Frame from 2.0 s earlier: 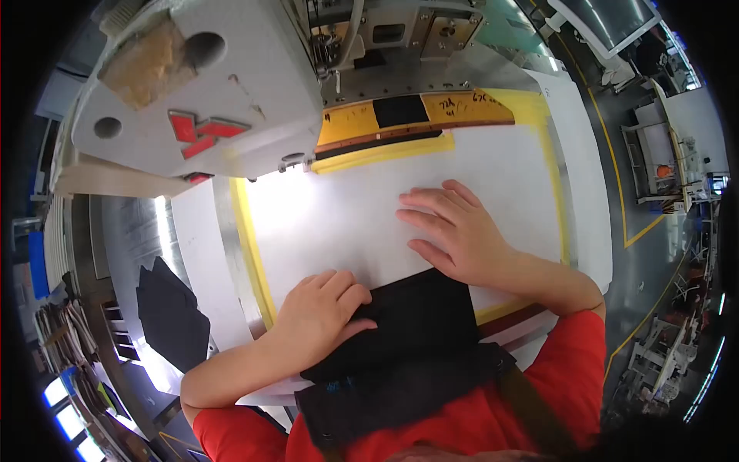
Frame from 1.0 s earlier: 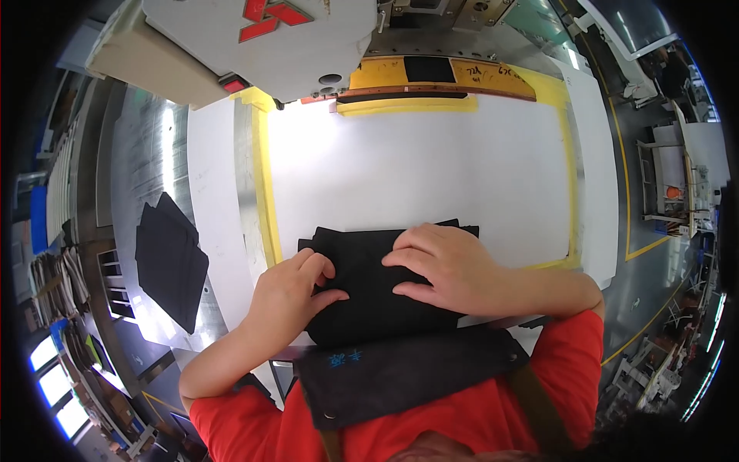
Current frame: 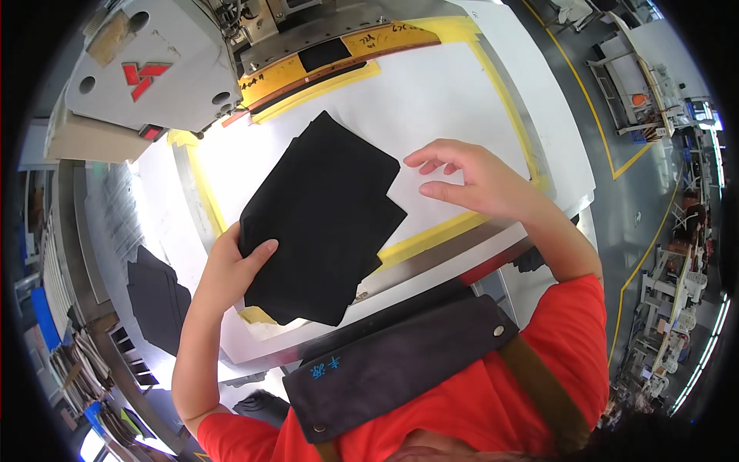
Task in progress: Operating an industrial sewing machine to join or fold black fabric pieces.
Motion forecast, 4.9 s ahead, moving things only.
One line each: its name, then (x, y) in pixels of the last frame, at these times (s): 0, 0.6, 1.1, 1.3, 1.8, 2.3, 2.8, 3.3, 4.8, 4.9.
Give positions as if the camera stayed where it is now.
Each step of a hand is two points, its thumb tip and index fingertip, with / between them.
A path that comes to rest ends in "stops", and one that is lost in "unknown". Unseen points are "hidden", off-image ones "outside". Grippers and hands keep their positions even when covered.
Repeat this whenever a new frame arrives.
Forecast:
stack of large black fabric panels: (323, 225) (322, 225) (343, 263) (341, 264) (341, 262) (340, 256) (341, 252) (337, 253) (348, 236) (348, 236)
bunch of small black fabric pieces: hidden hidden hidden hidden (315, 249) (314, 243) (170, 309) (155, 297) stops
large notched black fabric panel: hidden hidden hidden hidden hidden hidden hidden (350, 239) (366, 180) (366, 180)
small black fabric piece: (309, 85) (309, 85) (309, 85) (309, 85) (309, 85) (309, 85) (309, 85) (309, 85) (294, 85) (286, 90)
left hand: (274, 237)/(264, 226) (271, 238)/(264, 228) (312, 256)/(301, 221) (298, 250)/(285, 200) (292, 227)/(286, 203) (270, 209)/(263, 202) (121, 303)/(119, 291) (224, 247)/(217, 224) (271, 146)/(260, 113) (276, 150)/(258, 116)
right hand: (425, 188)/(411, 162) (415, 237)/(407, 228) (358, 243)/(336, 206) (356, 240)/(330, 209) (341, 209)/(332, 196) (340, 197)/(325, 169) (361, 177)/(345, 162) (360, 211)/(341, 184) (316, 110)/(318, 87) (316, 117)/(316, 92)

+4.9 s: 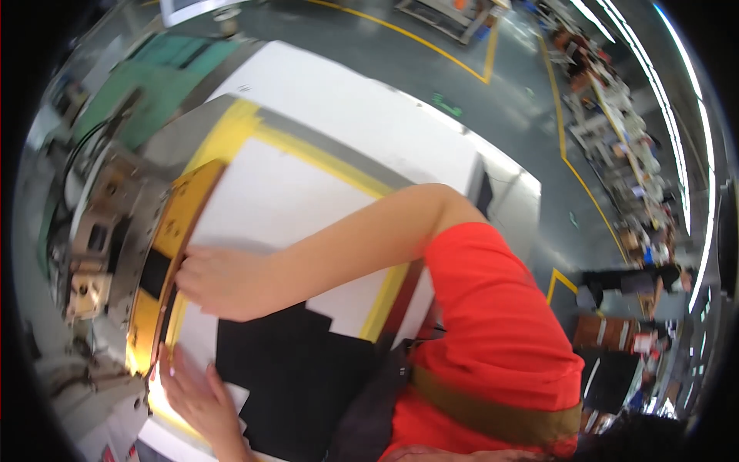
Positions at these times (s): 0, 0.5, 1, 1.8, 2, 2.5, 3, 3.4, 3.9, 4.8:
large notched black fabric panel: (283, 364) (283, 364) (283, 364) (283, 364) (283, 364) (277, 361) (258, 370) (219, 351) stops
small black fabric piece: (167, 321) (177, 312) (178, 308) (187, 302) (185, 303) (183, 307) (186, 296) hidden hidden hidden
left hand: (205, 362)/(170, 346) (231, 363)/(191, 343) (236, 358)/(192, 341) (242, 357)/(198, 339) (242, 356)/(196, 338) (231, 360)/(192, 346) (249, 366)/(218, 353) (235, 357)/(198, 343) (239, 356)/(193, 342) (239, 354)/(191, 337)
right hand: (206, 311)/(189, 289) (237, 306)/(207, 276) (239, 303)/(208, 271) (243, 297)/(206, 266) (244, 302)/(208, 267) (265, 328)/(229, 309) (242, 336)/(234, 324) (182, 325)/(193, 306) (182, 324)/(190, 306) (184, 320)/(187, 299)

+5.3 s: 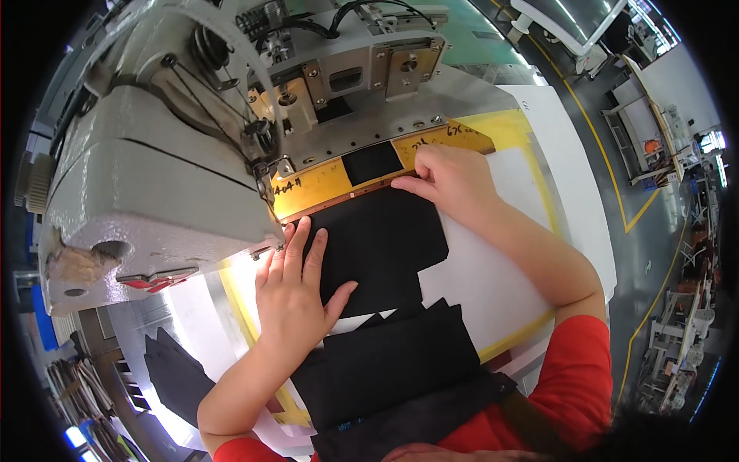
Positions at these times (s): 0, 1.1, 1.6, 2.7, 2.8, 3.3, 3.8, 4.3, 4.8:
large notched black fabric panel: (372, 248) (356, 254) (361, 259) (361, 253) (360, 253) (356, 261) (358, 266) (358, 256) (359, 255)
left hand: (343, 285)/(320, 230) (351, 284)/(321, 236) (355, 283)/(324, 233) (354, 279)/(328, 230) (351, 280)/(326, 231) (344, 280)/(317, 234) (336, 279)/(305, 242) (390, 280)/(369, 231) (411, 270)/(391, 217)
right hand: (400, 183)/(426, 172) (373, 256)/(354, 215) (389, 249)/(371, 207) (390, 247)/(374, 205) (387, 249)/(373, 206) (384, 253)/(366, 212) (393, 251)/(381, 210) (416, 250)/(402, 211) (423, 247)/(406, 206)

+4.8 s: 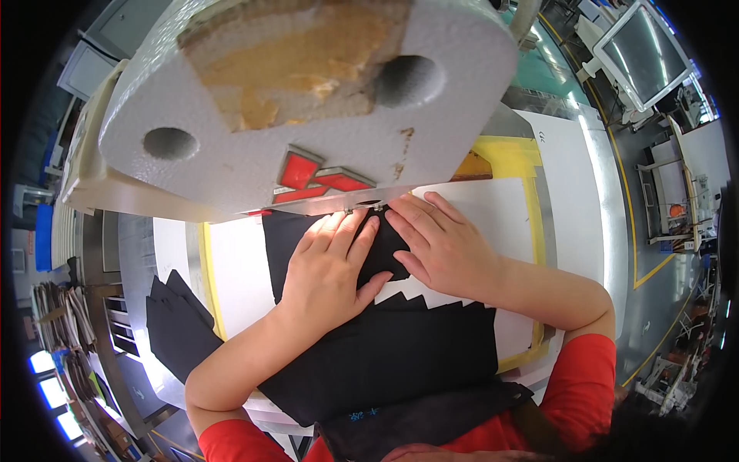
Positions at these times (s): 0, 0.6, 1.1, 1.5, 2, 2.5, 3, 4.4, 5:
large notched black fabric panel: (335, 248) (337, 247) (341, 244) (341, 243) (342, 233) (347, 232) (530, 220) hidden hidden
left hand: (383, 274)/(373, 219) (384, 272)/(374, 220) (383, 269)/(376, 217) (379, 264)/(378, 219) (285, 276)/(289, 262) (305, 304)/(307, 298) (288, 284)/(292, 279) (223, 327)/(197, 322) (218, 329)/(203, 327)
right hand: (401, 255)/(391, 212) (404, 253)/(394, 211) (401, 252)/(392, 213) (404, 259)/(392, 229) (337, 287)/(316, 262) (355, 280)/(343, 257) (597, 245)/(605, 229) (326, 270)/(320, 268) (294, 279)/(284, 277)

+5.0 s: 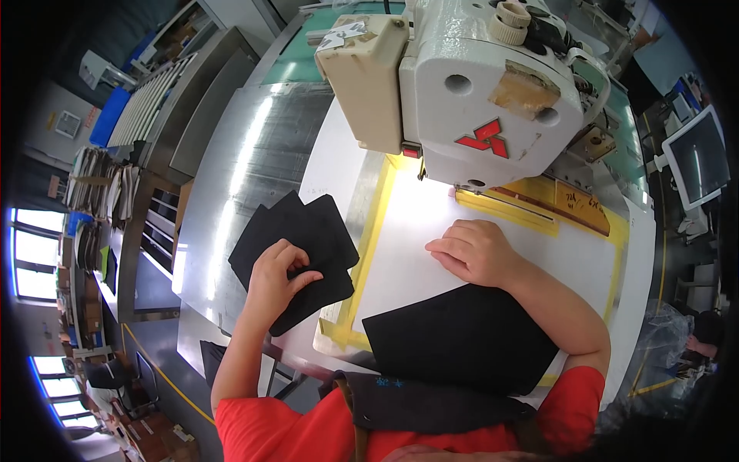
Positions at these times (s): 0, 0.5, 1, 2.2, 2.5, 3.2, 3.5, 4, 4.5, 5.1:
small black fabric piece: (320, 245) (362, 264) (483, 217) (501, 202) (503, 202) (506, 205) (500, 205) (508, 203) (508, 203) hidden
large notched black fabric panel: hidden hidden hidden hidden hidden hidden hidden (491, 334) (487, 341) (497, 255)
left hand: (319, 270)/(302, 262) (361, 243)/(357, 234) (430, 271)/(448, 252) (469, 257)/(486, 207) (467, 257)/(482, 208) (471, 263)/(483, 216) (464, 261)/(475, 213) (476, 295)/(499, 260) (467, 307)/(479, 293) (473, 262)/(489, 233)
right hand: (436, 253)/(432, 247) (394, 254)/(374, 244) (517, 234)/(518, 213) (484, 255)/(512, 208) (494, 257)/(522, 217) (499, 261)/(524, 222) (491, 261)/(519, 223) (511, 321)/(521, 290) (497, 315)/(500, 291) (490, 212)/(498, 213)

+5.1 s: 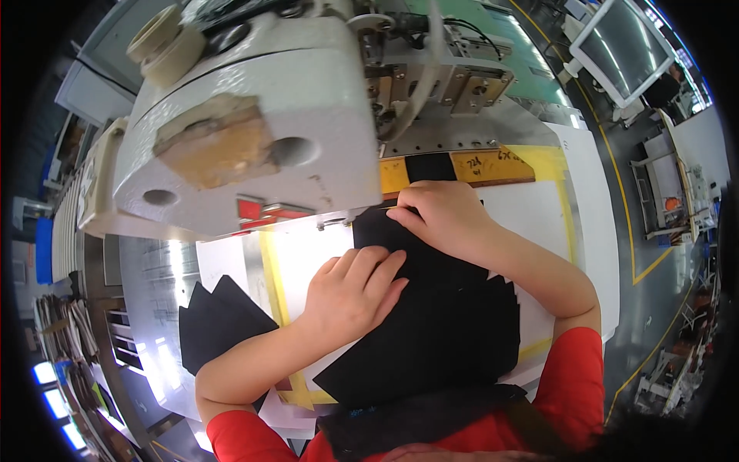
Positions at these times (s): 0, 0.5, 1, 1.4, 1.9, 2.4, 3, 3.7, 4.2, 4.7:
large notched black fabric panel: (418, 260) (418, 263) (414, 251) (411, 249) (400, 255) (395, 250) (393, 251) (396, 256) (403, 255) (398, 251)
left hand: (394, 280)/(395, 248) (390, 275)/(375, 230) (388, 276)/(372, 222) (386, 273)/(368, 219) (396, 278)/(375, 221) (391, 281)/(372, 222) (393, 277)/(371, 220) (385, 273)/(368, 223) (381, 268)/(361, 224) (445, 276)/(439, 227)
right hand: (393, 217)/(405, 211) (376, 206)/(398, 205) (432, 198)/(458, 193) (441, 203)/(456, 192) (414, 252)/(410, 214) (414, 251)/(408, 215) (415, 252)/(407, 215) (424, 253)/(416, 215) (443, 248)/(435, 209) (466, 249)/(460, 217)

